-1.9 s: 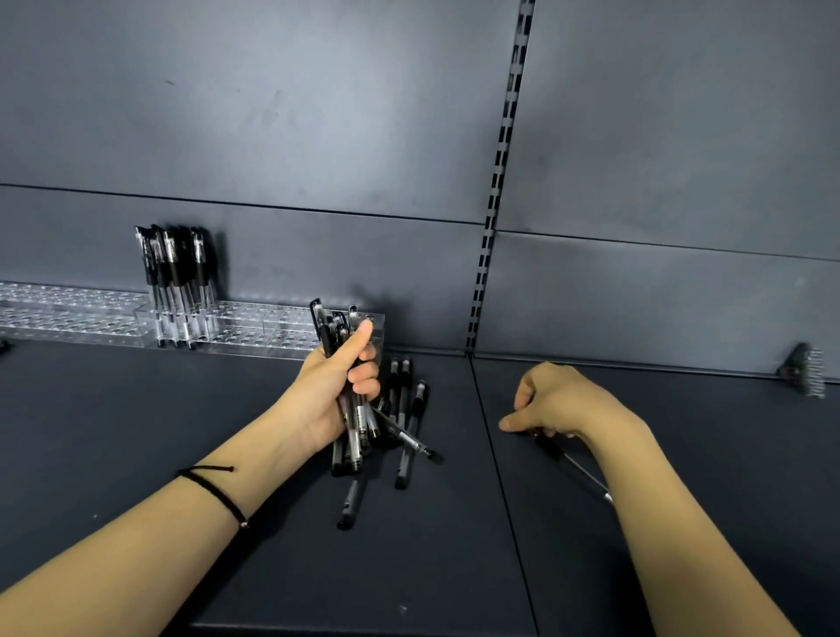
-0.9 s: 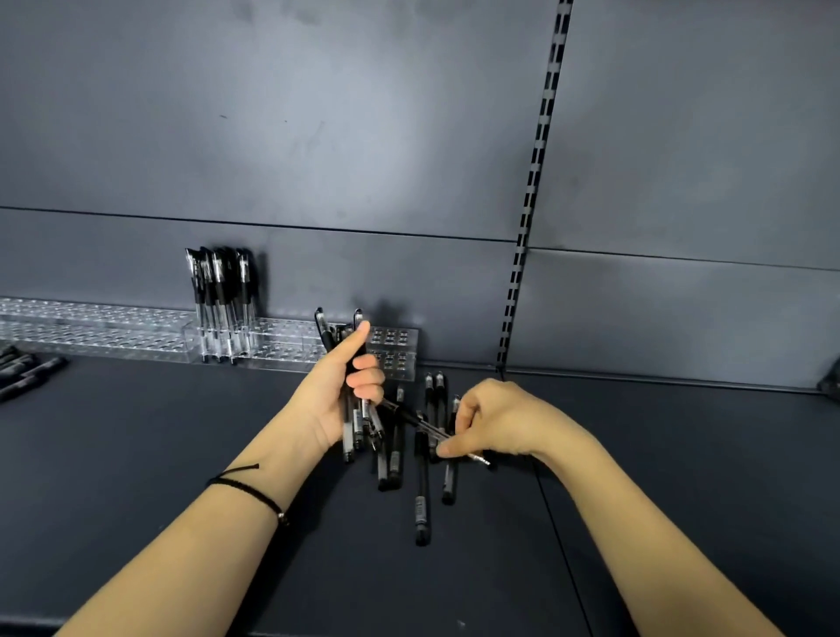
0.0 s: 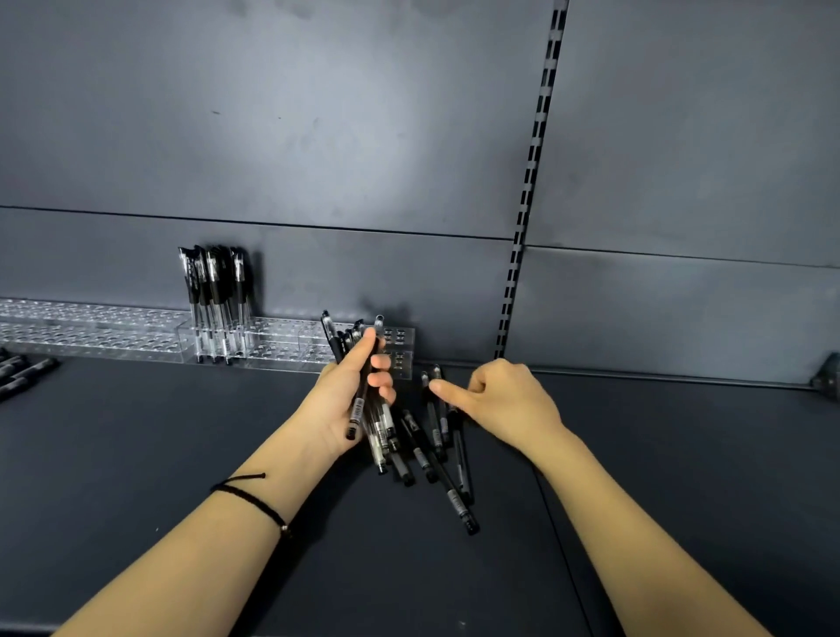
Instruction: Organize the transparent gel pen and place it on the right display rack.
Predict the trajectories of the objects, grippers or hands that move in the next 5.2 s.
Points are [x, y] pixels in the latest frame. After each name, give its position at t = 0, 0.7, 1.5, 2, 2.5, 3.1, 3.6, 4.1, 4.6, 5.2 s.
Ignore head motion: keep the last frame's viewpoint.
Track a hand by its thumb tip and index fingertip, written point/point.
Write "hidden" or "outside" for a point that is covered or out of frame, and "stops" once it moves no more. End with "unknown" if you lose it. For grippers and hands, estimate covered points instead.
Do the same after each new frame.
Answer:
bunch of transparent gel pens: [364, 391] [365, 398] [392, 403] [331, 380] [345, 396] [359, 389] [384, 387] [391, 392] [432, 354] [406, 374]
few transparent gel pens: [446, 423] [473, 414] [416, 403] hidden hidden hidden hidden hidden hidden hidden
pair of transparent gel pens: [444, 479] [444, 479] [444, 479] [444, 479] [486, 449] [461, 362] [416, 377] hidden hidden hidden
left hand: [380, 325]/[387, 342] [396, 338]/[392, 352] [404, 346]/[418, 356] [348, 315]/[332, 326] [369, 337]/[351, 341] [385, 328]/[377, 340] [419, 349]/[414, 341] [430, 354]/[425, 344] [472, 370]/[456, 325] [446, 386]/[438, 380]
right hand: [428, 378]/[486, 408] [454, 425]/[481, 415] [398, 405]/[412, 415] [402, 407]/[437, 418] [435, 454]/[447, 427] [440, 353]/[434, 370] [400, 382]/[412, 403] [395, 384]/[437, 414] [464, 204]/[424, 202] [363, 270]/[365, 313]

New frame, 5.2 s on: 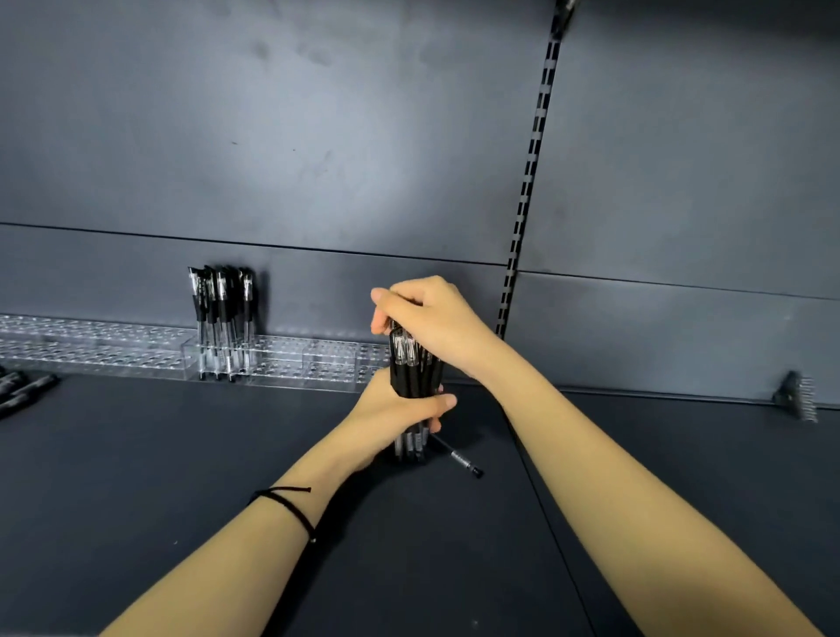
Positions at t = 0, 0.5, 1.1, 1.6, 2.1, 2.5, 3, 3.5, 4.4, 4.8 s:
bunch of transparent gel pens: [413, 390] [356, 375] [257, 377] [184, 363] [179, 365] [180, 365] stops
transparent gel pen: [446, 448] [437, 440] [366, 385] [272, 292] [243, 306] [244, 310] hidden hidden hidden hidden
transparent gel pen: hidden hidden hidden hidden hidden [37, 329] [67, 310] [144, 266] [63, 279] [63, 279]
transparent gel pen: hidden hidden hidden hidden hidden hidden hidden hidden [218, 338] [234, 333]
left hand: [450, 401]/[442, 396] [394, 357]/[379, 372] [299, 359]/[295, 371] [215, 354]/[217, 359] [211, 354]/[210, 354] [208, 354]/[219, 344] [215, 362]/[218, 347] [216, 358]/[217, 348] [211, 361]/[211, 345] [212, 368]/[223, 347]
right hand: [376, 293]/[377, 333] [412, 430]/[426, 429] [369, 384]/[371, 379] [282, 298]/[295, 266] [249, 309]/[264, 263] [233, 331]/[245, 323] [220, 322]/[226, 323] [276, 272]/[285, 230] [210, 308]/[230, 290] [244, 292]/[260, 283]

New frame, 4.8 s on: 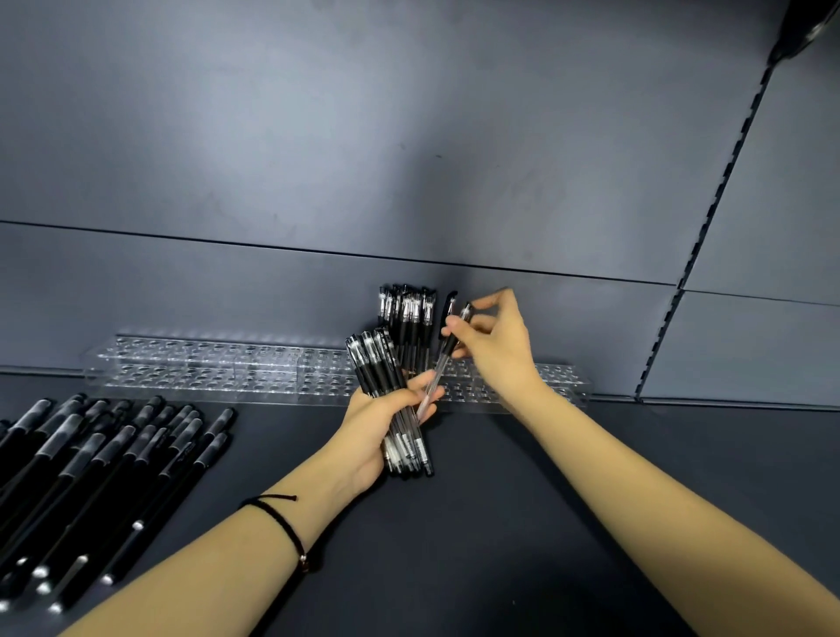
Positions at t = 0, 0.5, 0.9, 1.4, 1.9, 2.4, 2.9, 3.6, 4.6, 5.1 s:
transparent gel pen: [444, 361] [457, 316] [438, 340] hidden hidden hidden hidden hidden hidden hidden
transparent gel pen: hidden hidden [416, 396] [430, 360] [455, 325] hidden hidden hidden hidden hidden
transparent gel pen: hidden hidden hidden hidden hidden [411, 386] [496, 301] [467, 320] hidden hidden
transparent gel pen: hidden hidden hidden hidden hidden hidden hidden hidden [456, 333] [472, 323]
left hand: [424, 398]/[429, 376] [413, 375]/[405, 378] [423, 378]/[423, 380] [417, 376]/[421, 378] [408, 369]/[408, 382] [430, 381]/[431, 379] stops
right hand: [450, 317]/[475, 309] [467, 276]/[488, 270] [445, 291]/[447, 300] [436, 306]/[450, 287] [465, 284]/[478, 276] [409, 324]/[427, 317] [531, 263]/[540, 255] [488, 279]/[496, 272] [484, 285]/[495, 274] [489, 286]/[501, 269]

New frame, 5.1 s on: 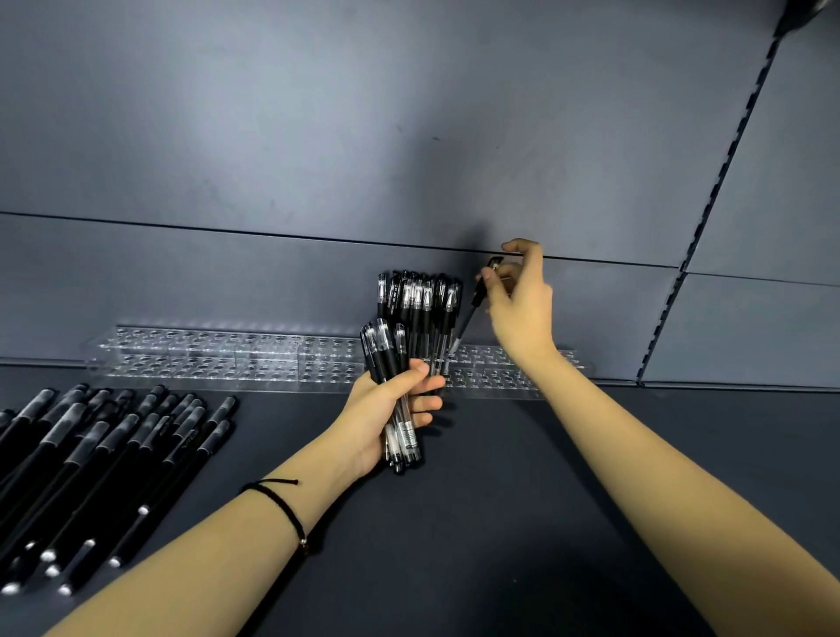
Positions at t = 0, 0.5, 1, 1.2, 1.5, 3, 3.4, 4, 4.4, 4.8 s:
transparent gel pen: [472, 309] [454, 331] hidden hidden hidden hidden hidden hidden hidden hidden
transparent gel pen: hidden hidden [421, 394] [424, 388] [460, 331] hidden hidden hidden hidden hidden
transparent gel pen: hidden hidden hidden hidden hidden [441, 353] [492, 302] [469, 325] [471, 324] hidden
transparent gel pen: hidden hidden hidden hidden hidden hidden hidden hidden [418, 403] [431, 368]
right hand: [489, 271]/[502, 253] [465, 291]/[458, 277] [421, 335]/[424, 335] [426, 339]/[428, 324] [484, 281]/[492, 273] [454, 307]/[455, 301] [514, 263]/[522, 254] [491, 267]/[483, 282] [416, 340]/[421, 361] [439, 315]/[437, 316]

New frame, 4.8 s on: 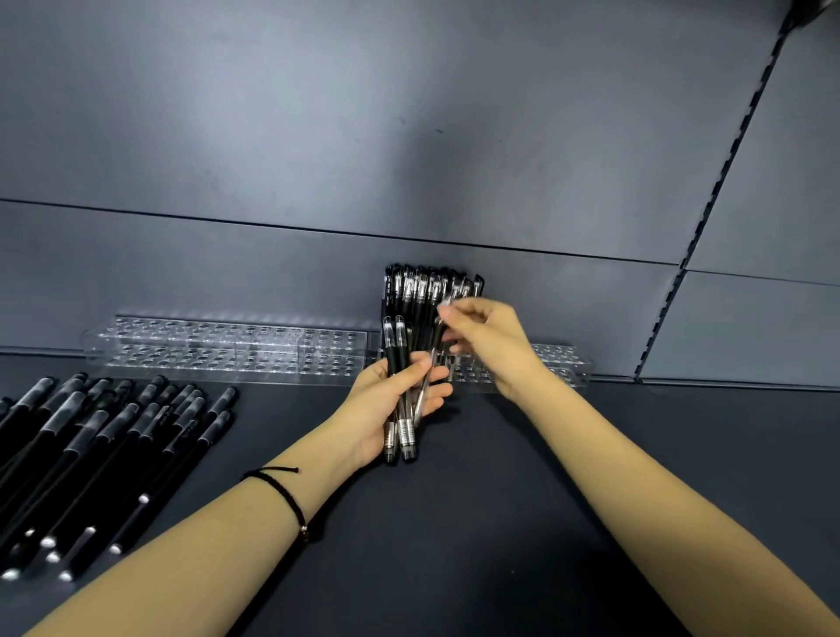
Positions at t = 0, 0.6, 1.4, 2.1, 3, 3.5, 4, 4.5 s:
bunch of transparent gel pens: [398, 389] [400, 391] [400, 389] [400, 392] [403, 392] [401, 394] [411, 400] [409, 399]
transparent gel pen: [430, 361] [495, 298] hidden hidden hidden hidden hidden hidden
transparent gel pen: hidden hidden hidden [496, 297] [468, 329] hidden hidden hidden
transparent gel pen: hidden hidden hidden hidden hidden [412, 386] [451, 337] [504, 287]
left hand: [430, 359]/[434, 356] [426, 356]/[430, 358] [425, 346]/[438, 355] [429, 350]/[446, 364] [434, 350]/[448, 370] [422, 355]/[439, 369] [420, 353]/[439, 363] [415, 350]/[437, 360]
right hand: [440, 308]/[438, 310] [514, 268]/[517, 251] [444, 300]/[445, 311] [529, 262]/[545, 231] [479, 294]/[475, 280] [425, 323]/[427, 320] [469, 282]/[482, 263] [515, 242]/[520, 235]

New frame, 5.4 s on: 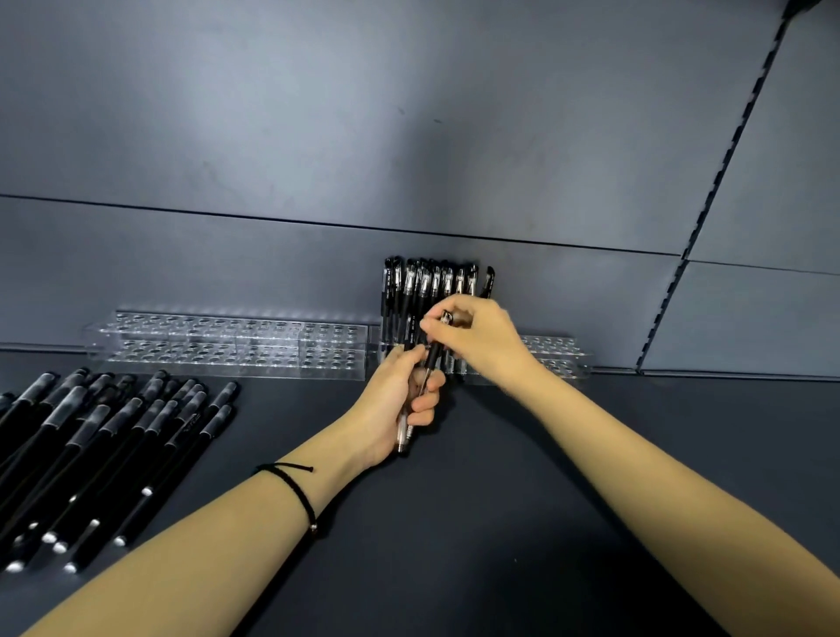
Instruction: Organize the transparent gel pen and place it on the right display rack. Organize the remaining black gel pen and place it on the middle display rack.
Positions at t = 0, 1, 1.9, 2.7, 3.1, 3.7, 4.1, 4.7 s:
transparent gel pen: [428, 368] [477, 320] hidden hidden hidden hidden hidden hidden
transparent gel pen: hidden [408, 386] [513, 280] [486, 320] stops
few black gel pens: [172, 470] [172, 470] [172, 470] [172, 470] [172, 470] [172, 470] [172, 470] [269, 453]
left hand: [426, 348]/[424, 360] [412, 358]/[425, 365] [479, 431]/[466, 392] [477, 427]/[464, 396] [450, 436]/[440, 413] [297, 508]/[278, 486] [79, 451]/[119, 414] [183, 396]/[191, 380]
right hand: [423, 320]/[423, 321] [482, 276]/[483, 269] [530, 249]/[538, 225] [489, 314]/[499, 267] [485, 432]/[482, 410] [371, 480]/[368, 443] [175, 452]/[240, 426] [202, 442]/[256, 396]

